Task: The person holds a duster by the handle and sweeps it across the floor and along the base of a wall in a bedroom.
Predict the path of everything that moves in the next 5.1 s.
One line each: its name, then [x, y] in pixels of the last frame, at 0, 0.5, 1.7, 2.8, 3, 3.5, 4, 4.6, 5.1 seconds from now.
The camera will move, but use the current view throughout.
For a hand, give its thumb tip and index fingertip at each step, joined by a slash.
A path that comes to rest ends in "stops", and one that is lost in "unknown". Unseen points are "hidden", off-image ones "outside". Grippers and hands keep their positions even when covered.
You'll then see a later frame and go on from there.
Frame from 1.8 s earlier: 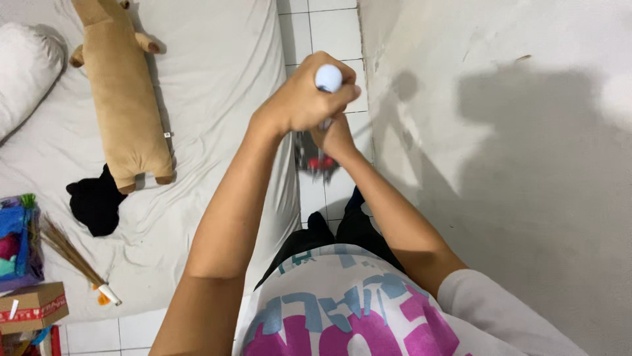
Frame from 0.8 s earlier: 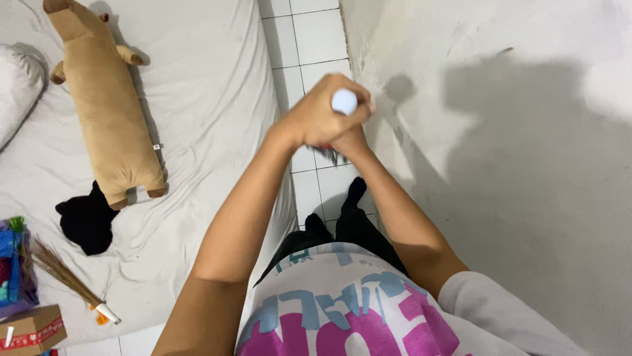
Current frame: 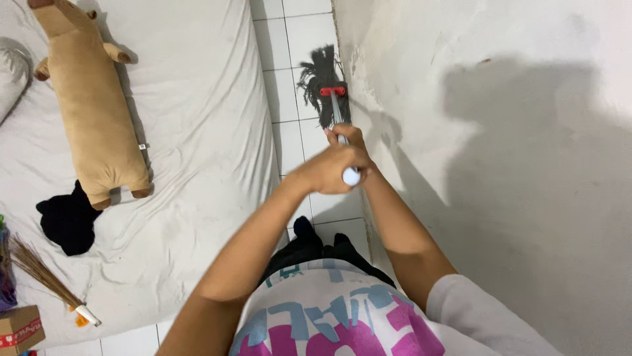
string mop with grey handle and red clamp: [340, 124] [355, 159] [372, 200] [307, 12] [313, 10] outside [344, 91] [370, 224] [360, 237]
left hand: [364, 175]/[361, 174] [397, 140]/[380, 151] [428, 207]/[401, 213] [358, 41]/[349, 53] [345, 51]/[346, 47] [332, 32]/[324, 37] [390, 85]/[371, 97] [420, 218]/[406, 229] [409, 304]/[396, 301]
right hand: [327, 133]/[334, 137] [338, 138]/[339, 131] [343, 174]/[346, 166] [309, 39]/[317, 26] [317, 57]/[324, 46] [350, 107]/[358, 101] [338, 94]/[334, 88] [345, 203]/[348, 200] [347, 230]/[351, 220]

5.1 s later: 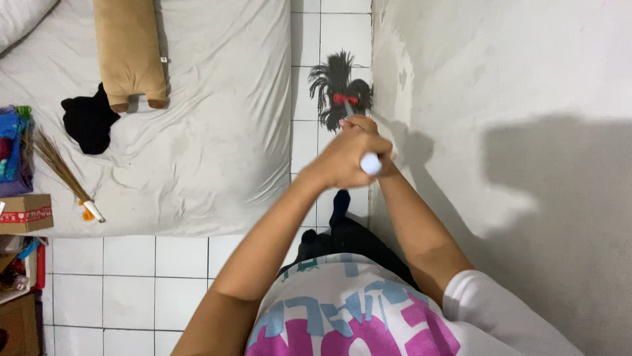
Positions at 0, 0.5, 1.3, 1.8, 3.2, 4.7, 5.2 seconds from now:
string mop with grey handle and red clamp: [352, 117] [318, 189] [299, 208] [288, 196] [281, 194] [340, 305] [352, 347]
left hand: [387, 163]/[375, 163] [326, 185]/[314, 195] [318, 209]/[299, 219] [313, 240]/[303, 239] [312, 255]/[306, 257] [378, 345]/[353, 349] outside
right hand: [342, 130]/[347, 119] [310, 171]/[313, 171] [291, 184]/[294, 180] [288, 190]/[283, 183] [285, 191]/[290, 185] [324, 263]/[324, 255] [342, 301]/[337, 284]

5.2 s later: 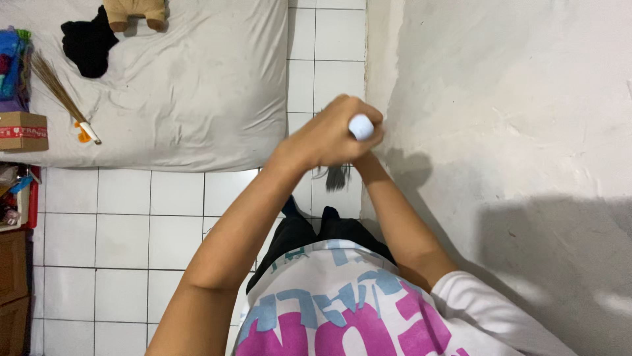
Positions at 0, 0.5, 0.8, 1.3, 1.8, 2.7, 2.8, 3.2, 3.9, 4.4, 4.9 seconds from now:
string mop with grey handle and red clamp: [346, 141] [353, 132] [360, 141] [364, 107] [357, 133] [356, 94] [353, 96] [336, 82] [309, 146] [289, 141] [216, 206]
left hand: [377, 136]/[359, 143] [387, 125]/[368, 137] [399, 106]/[379, 126] [393, 156]/[390, 158] [391, 112]/[372, 126] [387, 158]/[380, 158] [396, 156]/[385, 157] [383, 125]/[376, 130] [354, 80]/[332, 95] [326, 128]/[313, 137] [214, 185]/[201, 195]
right hand: [336, 128]/[331, 117] [339, 125]/[340, 115] [348, 131]/[348, 140] [352, 122]/[361, 116] [341, 127]/[343, 117] [346, 122]/[351, 116] [358, 124]/[354, 114] [337, 104]/[340, 96] [299, 134]/[299, 132] [315, 119]/[299, 122] [211, 186]/[211, 166]

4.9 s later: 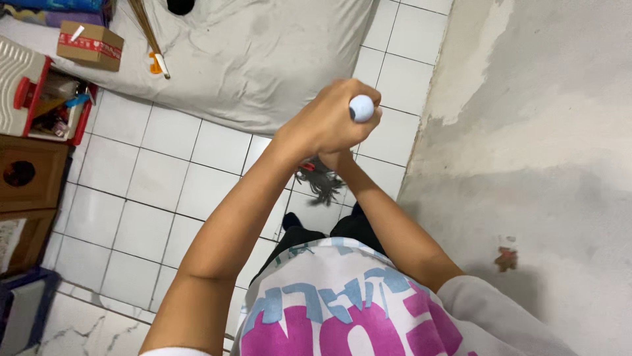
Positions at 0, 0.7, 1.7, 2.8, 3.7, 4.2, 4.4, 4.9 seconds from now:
string mop with grey handle and red clamp: [330, 146] [326, 183] [236, 155] [137, 134] [175, 150] [179, 166] [245, 186] [212, 167]
left hand: [379, 111]/[358, 120] [285, 188]/[282, 195] [192, 155]/[177, 170] [93, 146]/[78, 150] [117, 140]/[106, 154] [122, 164]/[107, 169] [183, 188]/[182, 196] [154, 159]/[142, 168]
right hand: [307, 133]/[312, 114] [316, 182]/[323, 181] [237, 165]/[241, 161] [149, 147]/[155, 138] [186, 153]/[190, 134] [206, 161]/[206, 155] [264, 182]/[266, 176] [233, 168]/[232, 164]

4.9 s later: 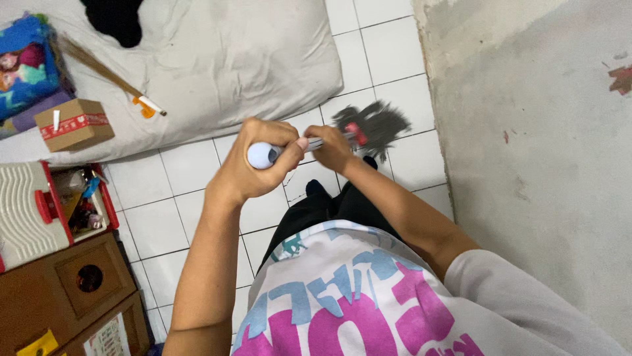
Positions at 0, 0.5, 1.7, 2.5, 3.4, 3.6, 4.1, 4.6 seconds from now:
string mop with grey handle and red clamp: [316, 143] [311, 162] [319, 174] [408, 180] [414, 190] [426, 183] [360, 234] [406, 225]
left hand: [305, 144]/[293, 162] [347, 180]/[330, 183] [376, 170]/[352, 184] [432, 212]/[419, 225] [460, 242]/[438, 248] [446, 230]/[431, 238] [431, 248]/[402, 262] [435, 271]/[409, 277]
right hand: [311, 145]/[309, 141] [293, 168]/[287, 156] [309, 155]/[301, 159] [383, 174]/[386, 169] [385, 183]/[389, 179] [395, 170]/[403, 171] [331, 222]/[322, 219] [378, 213]/[383, 210]

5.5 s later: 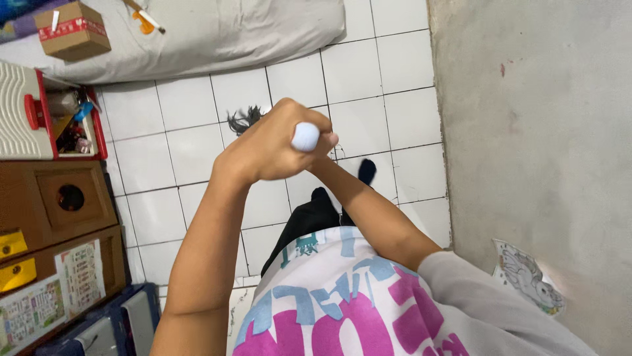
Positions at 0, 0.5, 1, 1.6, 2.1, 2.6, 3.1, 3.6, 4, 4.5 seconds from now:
string mop with grey handle and red clamp: [279, 133] [390, 147] [324, 114] [382, 137] [310, 135] [332, 158] [401, 159] [334, 166] [353, 178] [397, 171]
left hand: [333, 139]/[314, 151] [380, 171]/[369, 176] [355, 145]/[336, 156] [377, 155]/[365, 165] [324, 131]/[308, 150] [362, 167]/[338, 175] [395, 184]/[381, 188] [366, 168]/[335, 180] [388, 195]/[360, 196] [391, 192]/[379, 202]
right hand: [276, 136]/[271, 133] [375, 141]/[380, 143] [304, 113]/[312, 119] [366, 134]/[372, 138] [298, 142]/[300, 135] [315, 154]/[313, 150] [384, 149]/[390, 153] [296, 158]/[292, 147] [329, 169]/[326, 160] [381, 161]/[385, 165]

